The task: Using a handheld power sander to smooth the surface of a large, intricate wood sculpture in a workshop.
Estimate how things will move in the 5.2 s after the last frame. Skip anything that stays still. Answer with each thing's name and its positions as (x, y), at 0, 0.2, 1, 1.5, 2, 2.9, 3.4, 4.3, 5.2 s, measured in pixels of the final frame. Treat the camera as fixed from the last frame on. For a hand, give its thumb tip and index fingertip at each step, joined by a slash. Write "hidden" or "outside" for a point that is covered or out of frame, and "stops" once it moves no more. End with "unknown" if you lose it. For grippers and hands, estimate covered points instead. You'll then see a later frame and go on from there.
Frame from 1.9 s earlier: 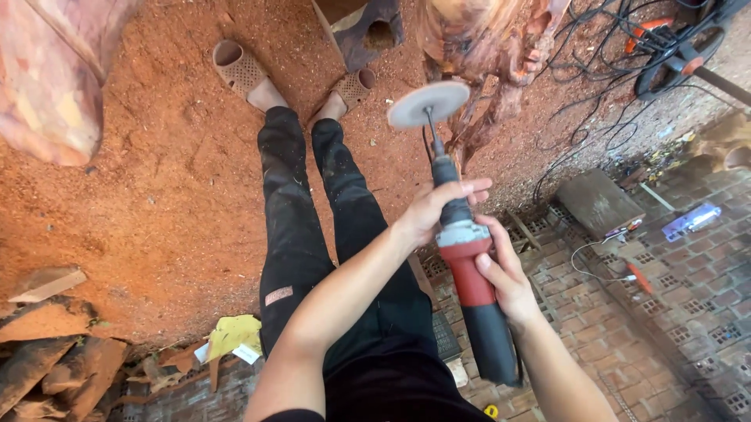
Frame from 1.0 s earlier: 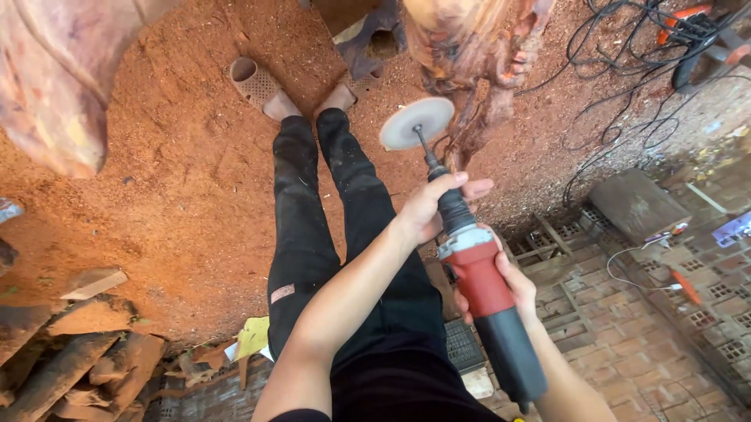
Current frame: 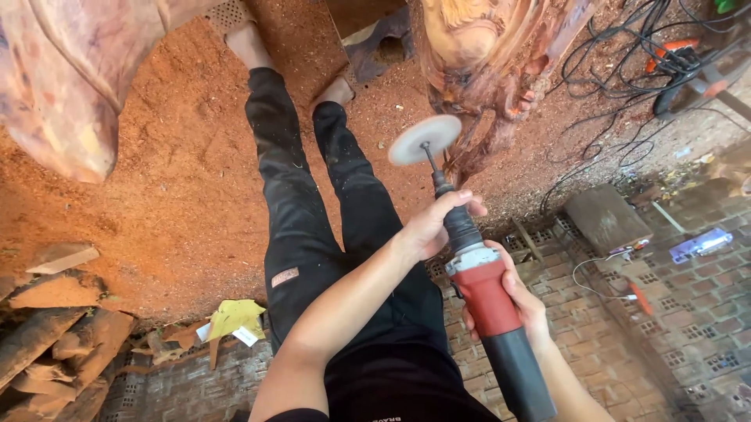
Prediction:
red and black power sander with disc: (475, 267) (476, 268) (473, 271) (468, 255) (495, 250) (512, 239) (520, 232) (629, 121) (623, 147)
left hand: (469, 194)/(481, 210) (471, 196)/(483, 205) (464, 198)/(475, 218) (464, 186)/(473, 199) (483, 183)/(497, 188) (501, 175)/(508, 181) (533, 196)/(531, 190) (623, 80)/(588, 68) (630, 97)/(574, 82)
right hand: (507, 275)/(484, 245) (507, 276)/(486, 247) (503, 280)/(482, 249) (498, 260)/(479, 235) (527, 259)/(504, 228) (543, 246)/(516, 214) (530, 289)/(542, 227) (665, 183)/(659, 107) (655, 211)/(646, 131)

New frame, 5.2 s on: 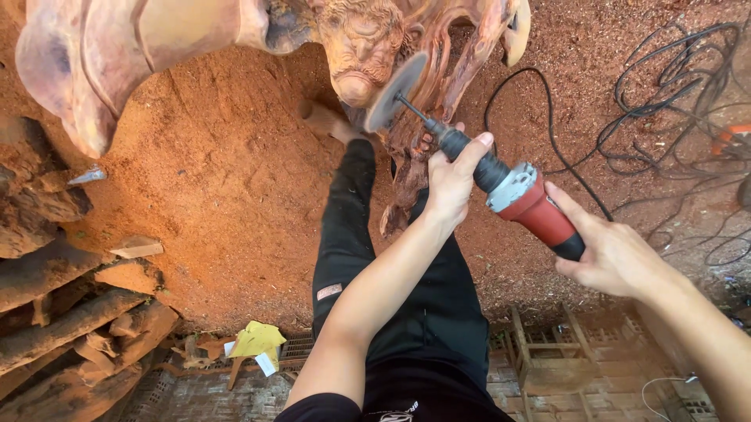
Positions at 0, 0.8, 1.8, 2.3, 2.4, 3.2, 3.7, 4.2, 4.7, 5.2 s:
red and black power sander with disc: (515, 191) (513, 191) (547, 151) (558, 150) (562, 144) (559, 176) (559, 180) (591, 127) (604, 91) (589, 98)
left hand: (486, 138)/(472, 130) (481, 146)/(479, 154) (505, 108)/(505, 116) (514, 108)/(504, 113) (518, 99)/(514, 111) (515, 126)/(516, 131) (517, 127)/(518, 134) (540, 83)/(512, 69) (552, 46)/(520, 40) (534, 66)/(503, 63)
right hand: (562, 265)/(549, 181) (558, 258)/(544, 187) (619, 219)/(585, 143) (627, 217)/(594, 146) (631, 213)/(597, 140) (626, 261)/(600, 177) (619, 266)/(598, 181) (676, 201)/(634, 118) (694, 156)/(645, 79) (683, 152)/(628, 82)

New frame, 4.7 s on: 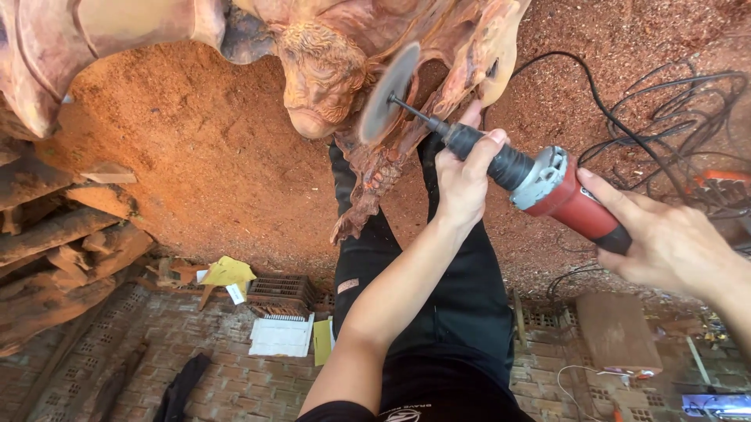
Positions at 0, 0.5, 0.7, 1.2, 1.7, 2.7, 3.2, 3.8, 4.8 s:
red and black power sander with disc: (542, 181) (530, 180) (532, 183) (527, 193) (521, 204) (531, 173) (538, 184) (567, 153) (484, 307)
left hand: (498, 134)/(481, 105) (483, 142)/(464, 117) (485, 146)/(491, 145) (484, 155)/(489, 155) (481, 164)/(478, 141) (489, 133)/(498, 133) (502, 133)/(501, 112) (509, 117)/(517, 97) (492, 242)/(504, 247)
right hand: (601, 257)/(586, 173) (595, 251)/(570, 171) (601, 259)/(573, 176) (585, 266)/(564, 188) (575, 278)/(558, 201) (582, 248)/(566, 169) (580, 264)/(578, 181) (658, 233)/(623, 140) (491, 367)/(531, 249)

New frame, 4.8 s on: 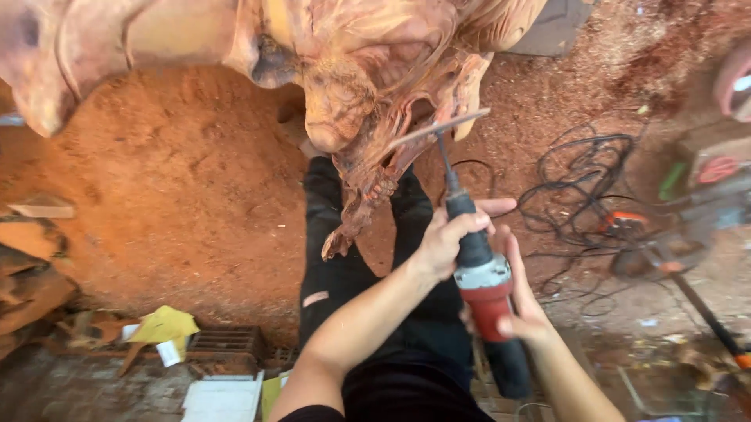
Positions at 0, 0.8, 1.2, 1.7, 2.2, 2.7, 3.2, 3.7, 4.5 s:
red and black power sander with disc: (482, 277) (469, 263) (491, 235) (535, 191) (544, 194) (528, 215) (501, 236) (524, 212) (528, 211)
left hand: (490, 216)/(497, 223) (458, 196)/(466, 194) (485, 165)/(485, 168) (506, 123)/(505, 111) (507, 131)/(506, 118) (490, 153)/(494, 144) (467, 173)/(472, 159) (478, 156)/(483, 139) (501, 148)/(504, 156)
right hand: (492, 326)/(510, 235) (471, 284)/(476, 235) (495, 255)/(501, 205) (541, 209)/(534, 158) (546, 217)/(532, 158) (527, 241)/(518, 184) (503, 260)/(496, 203) (527, 238)/(512, 181) (536, 250)/(532, 197)

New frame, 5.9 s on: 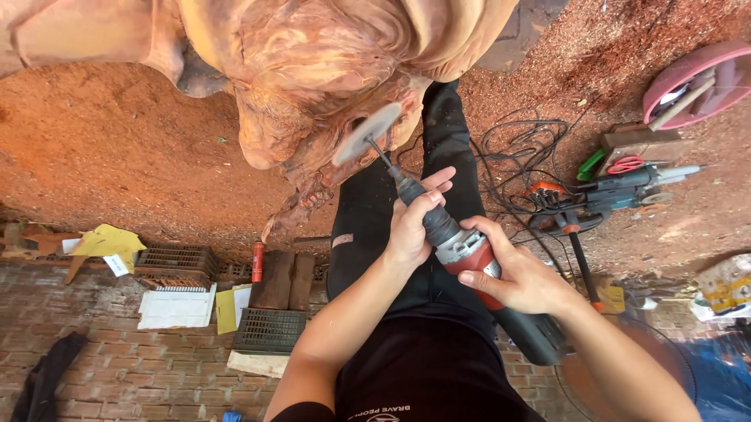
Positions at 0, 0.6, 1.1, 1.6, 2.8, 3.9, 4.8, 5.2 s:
red and black power sander with disc: (462, 249) (466, 250) (470, 228) (480, 221) (473, 259) (398, 321) (385, 325) (387, 347)
large carved wood sculpture: (299, 59) (299, 59) (299, 59) (299, 59) (299, 59) (299, 59) (275, 51) (323, 62)
left hand: (441, 195)/(448, 189) (440, 197)/(445, 205) (454, 175)/(456, 181) (463, 170)/(462, 174) (478, 233)/(475, 198) (281, 240)/(258, 198) (306, 249)/(304, 199) (365, 252)/(352, 199)
right hand: (462, 278)/(464, 224) (462, 278)/(464, 223) (467, 257)/(471, 206) (477, 247)/(477, 199) (472, 294)/(482, 229) (398, 345)/(385, 310) (379, 349)/(365, 314) (381, 369)/(368, 332)

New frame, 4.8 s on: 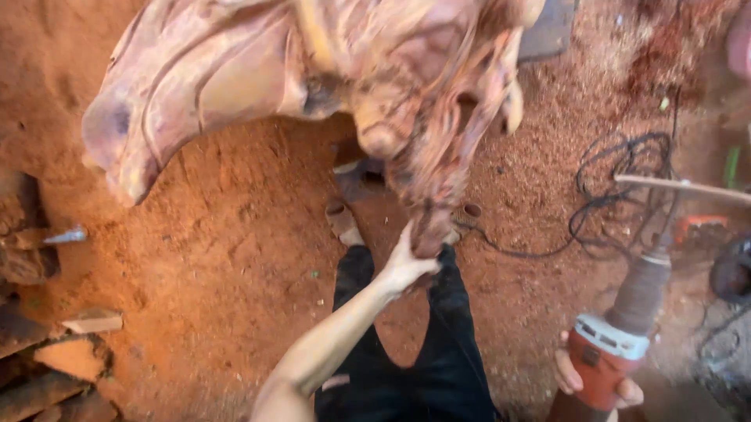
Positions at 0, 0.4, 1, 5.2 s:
red and black power sander with disc: (609, 340) (638, 379) (488, 355) outside
large carved wood sculpture: (364, 59) (405, 43) (409, 65) (409, 65)
left hand: (437, 268)/(417, 215) (516, 246)/(470, 202) (439, 285)/(449, 278) (324, 398)/(318, 390)
right hand: (626, 389)/(562, 337) outside/(584, 365) (484, 402)/(499, 327) outside

